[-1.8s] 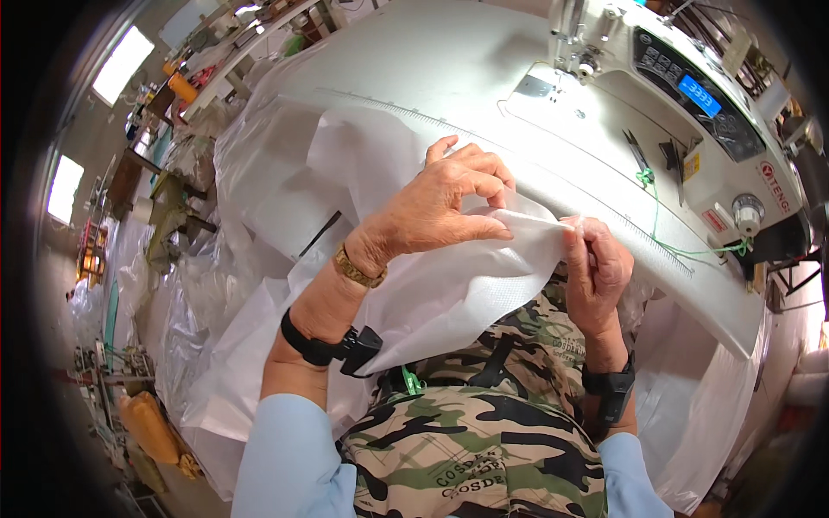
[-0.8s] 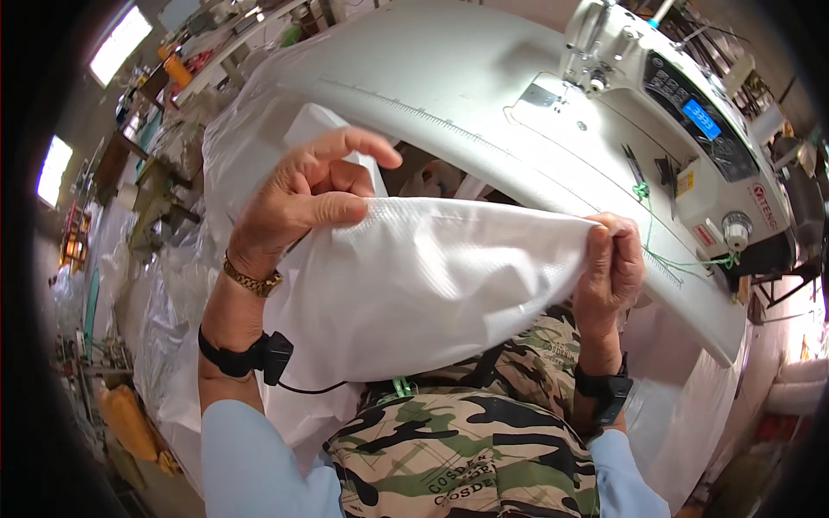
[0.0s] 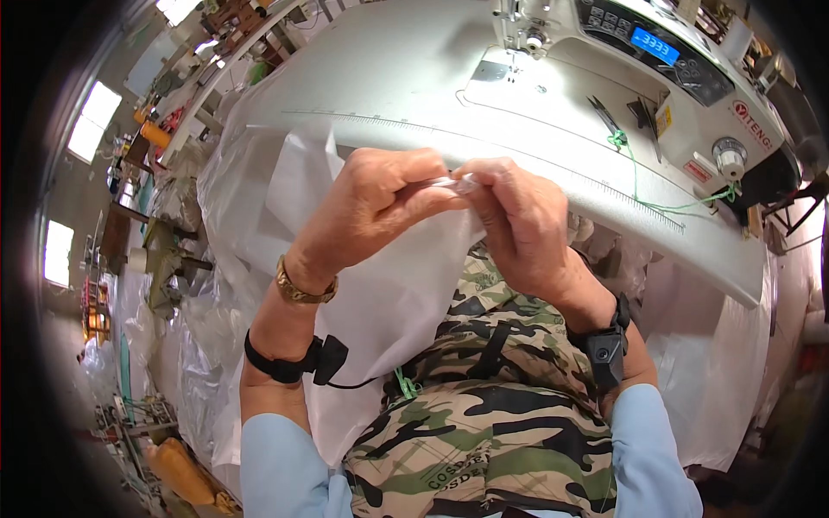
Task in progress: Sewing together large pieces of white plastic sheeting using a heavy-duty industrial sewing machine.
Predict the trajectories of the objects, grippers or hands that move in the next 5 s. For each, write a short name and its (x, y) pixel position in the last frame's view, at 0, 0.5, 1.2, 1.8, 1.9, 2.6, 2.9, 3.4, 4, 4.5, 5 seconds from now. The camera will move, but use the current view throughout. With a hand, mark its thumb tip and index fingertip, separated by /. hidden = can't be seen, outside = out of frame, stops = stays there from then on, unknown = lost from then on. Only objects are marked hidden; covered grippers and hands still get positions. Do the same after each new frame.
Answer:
white woven plastic sheet with clear liner: (389, 291) (374, 267) (517, 189) (503, 195) (519, 195) (503, 201) (502, 207) (502, 208) (488, 213) (475, 222) (467, 226)
left hand: (455, 199)/(427, 193) (400, 145)/(387, 135) (562, 13)/outside (538, 23)/(528, 13) (534, 22)/(522, 15) (528, 35)/(516, 32) (525, 38)/(513, 33) (528, 36)/(518, 29) (515, 35)/(502, 26) (522, 43)/(515, 35) (527, 48)/(524, 42)
right hand: (466, 188)/(464, 176) (443, 242)/(433, 224) (563, 226)/(597, 193) (481, 306)/(506, 296) (473, 315)/(493, 296) (460, 273)/(449, 255) (468, 265)/(445, 264) (478, 265)/(464, 275) (485, 260)/(475, 268) (488, 217)/(496, 214) (465, 270)/(455, 265)

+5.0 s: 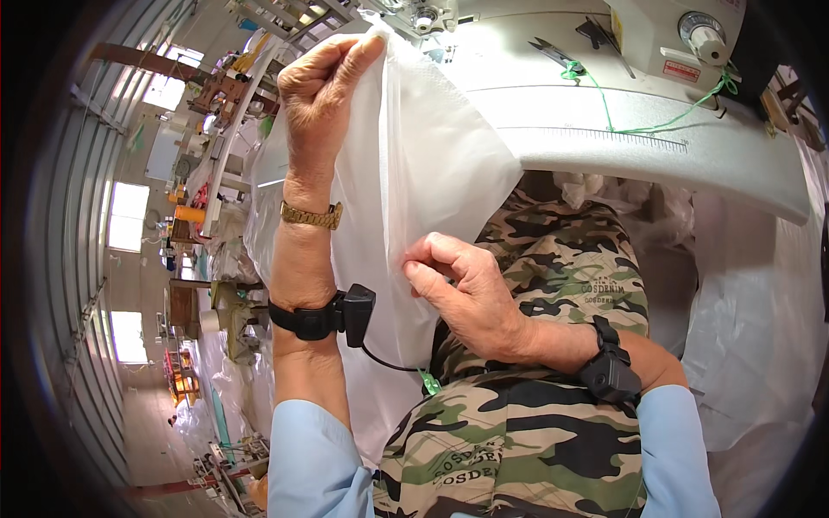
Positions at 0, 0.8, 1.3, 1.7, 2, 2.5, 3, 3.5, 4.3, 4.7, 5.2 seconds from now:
white woven plastic sheet with clear liner: (389, 233) (387, 245) (380, 248) (373, 233) (371, 226) (357, 236) (358, 241) (473, 259) (469, 261) (465, 260) (446, 241)
left hand: (377, 46)/(379, 39) (376, 48)/(378, 42) (383, 44)/(384, 41) (322, 49)/(327, 49) (210, 108)/(224, 116) (200, 137)/(206, 135) (270, 31)/(277, 42) (496, 146)/(489, 162) (502, 137)/(490, 166) (500, 133)/(496, 161) (467, 96)/(458, 101)
right hand: (412, 270)/(408, 267) (442, 266)/(446, 258) (425, 281)/(426, 269) (437, 262)/(448, 281) (475, 163)/(485, 167) (452, 177)/(447, 152) (510, 332)/(521, 320) (554, 246)/(568, 190) (516, 185)/(517, 159) (526, 192)/(508, 134) (516, 211)/(520, 159)

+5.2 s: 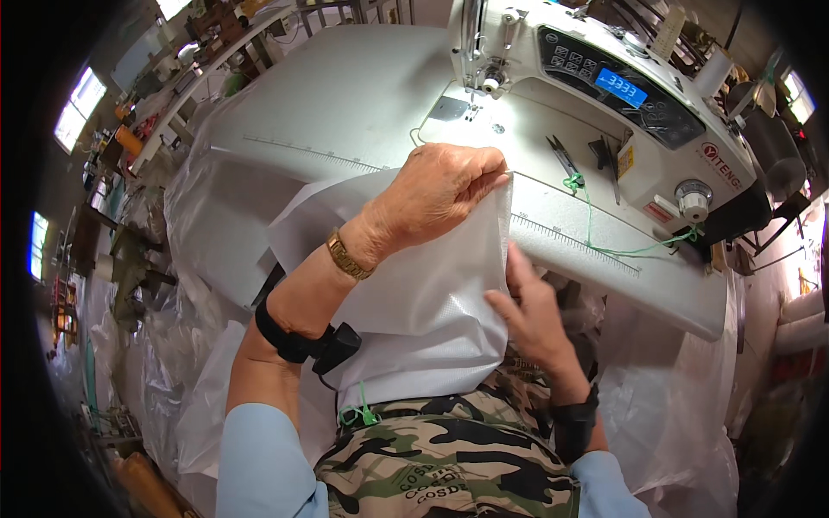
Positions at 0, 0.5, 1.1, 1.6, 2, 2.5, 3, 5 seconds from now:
white woven plastic sheet with clear liner: (421, 298) (432, 285) (411, 270) (427, 253) (415, 257) (417, 242) (409, 243) (420, 235)
left hand: (505, 179)/(491, 176) (498, 161)/(472, 172) (480, 125)/(459, 143) (474, 136)/(462, 139) (454, 142)/(430, 142) (441, 127)/(434, 120) (461, 165)/(460, 136) (454, 144)/(461, 136)
right hand: (489, 287)/(505, 241) (498, 184)/(483, 196) (486, 179)/(492, 133) (485, 156)/(481, 151) (474, 158)/(472, 148) (456, 155)/(469, 147) (461, 153)/(473, 138) (492, 104)/(490, 101)

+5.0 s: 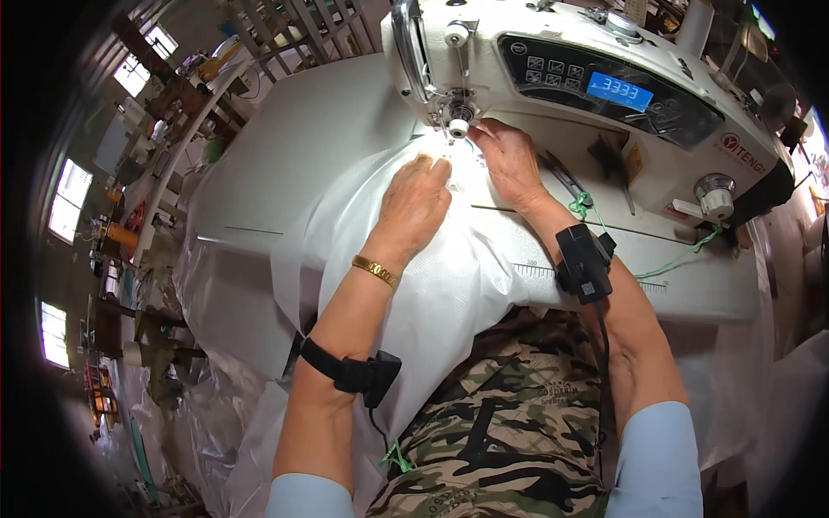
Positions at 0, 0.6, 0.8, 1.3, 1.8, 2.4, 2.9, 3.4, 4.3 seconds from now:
white woven plastic sheet with clear liner: (427, 298) (421, 313) (418, 305) (433, 293) (396, 302) (342, 329) (385, 351) (382, 338) (387, 380)
left hand: (440, 188)/(445, 177) (428, 202)/(439, 188) (432, 194)/(440, 183) (442, 181)/(447, 166) (393, 427)/(364, 402) (250, 490)/(232, 471) (293, 434)/(302, 441) (295, 439)/(294, 440) (365, 401)/(365, 400)
right hand: (470, 133)/(468, 127) (463, 145)/(467, 134) (465, 152)/(467, 132) (476, 163)/(474, 137) (531, 333)/(529, 319) (454, 283)/(461, 255) (513, 479)/(515, 472) (462, 400)/(452, 383) (384, 457)/(377, 444)

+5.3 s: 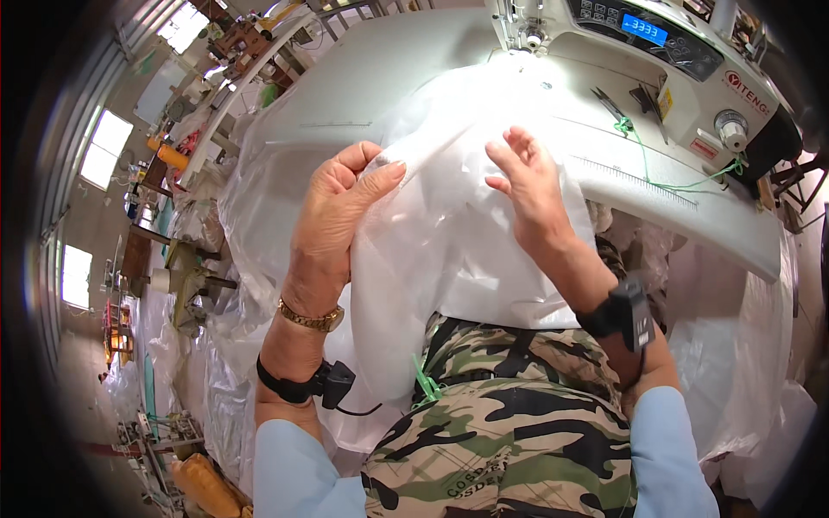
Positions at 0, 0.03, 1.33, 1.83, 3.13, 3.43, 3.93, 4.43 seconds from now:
white woven plastic sheet with clear liner: (427, 240) (430, 238) (449, 236) (456, 233) (446, 216) (451, 193) (460, 203) (450, 217)
left hand: (399, 165)/(403, 165) (402, 161)/(406, 160) (453, 276)/(457, 280) (443, 260)/(443, 274) (417, 236)/(413, 239) (436, 249)/(434, 252) (479, 260)/(472, 271) (477, 276)/(477, 280)
right hand: (479, 154)/(488, 142) (483, 137)/(496, 128) (448, 323)/(454, 339) (436, 315)/(449, 334) (458, 181)/(467, 159) (472, 243)/(468, 228) (575, 275)/(581, 279) (477, 352)/(491, 337)

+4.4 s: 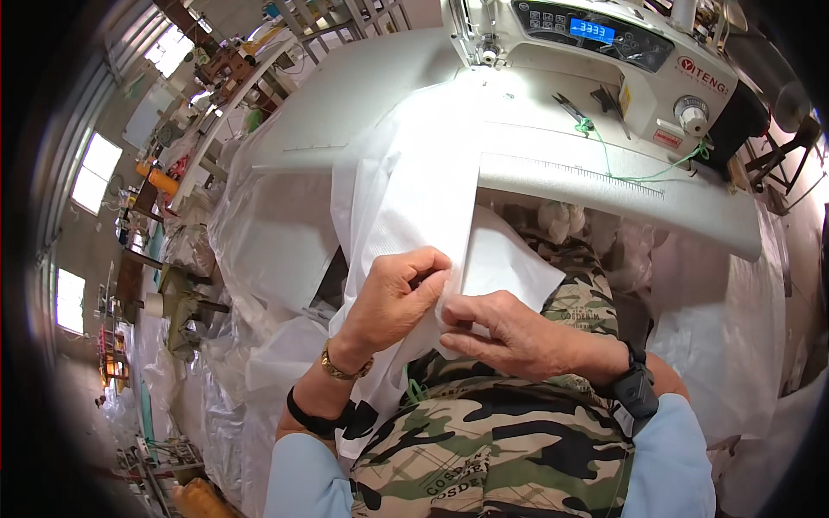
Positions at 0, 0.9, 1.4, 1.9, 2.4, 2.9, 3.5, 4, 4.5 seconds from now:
white woven plastic sheet with clear liner: (414, 220) (341, 161) (349, 220) (346, 251) (357, 231) (360, 228) (390, 194) (393, 165) (382, 141)
left hand: (443, 274)/(444, 278) (355, 230)/(355, 230) (410, 287)/(409, 283) (415, 291)/(409, 265) (401, 269)/(398, 264) (397, 276)/(397, 261) (447, 285)/(448, 284) (444, 238)/(442, 238) (465, 150)/(457, 155)
right hand: (446, 343)/(459, 329) (321, 248)/(317, 233) (438, 206)/(438, 196) (431, 263)/(425, 248) (446, 205)/(454, 189) (457, 170)/(467, 149) (468, 136)/(475, 118) (462, 148)/(472, 120) (465, 141)/(470, 109)

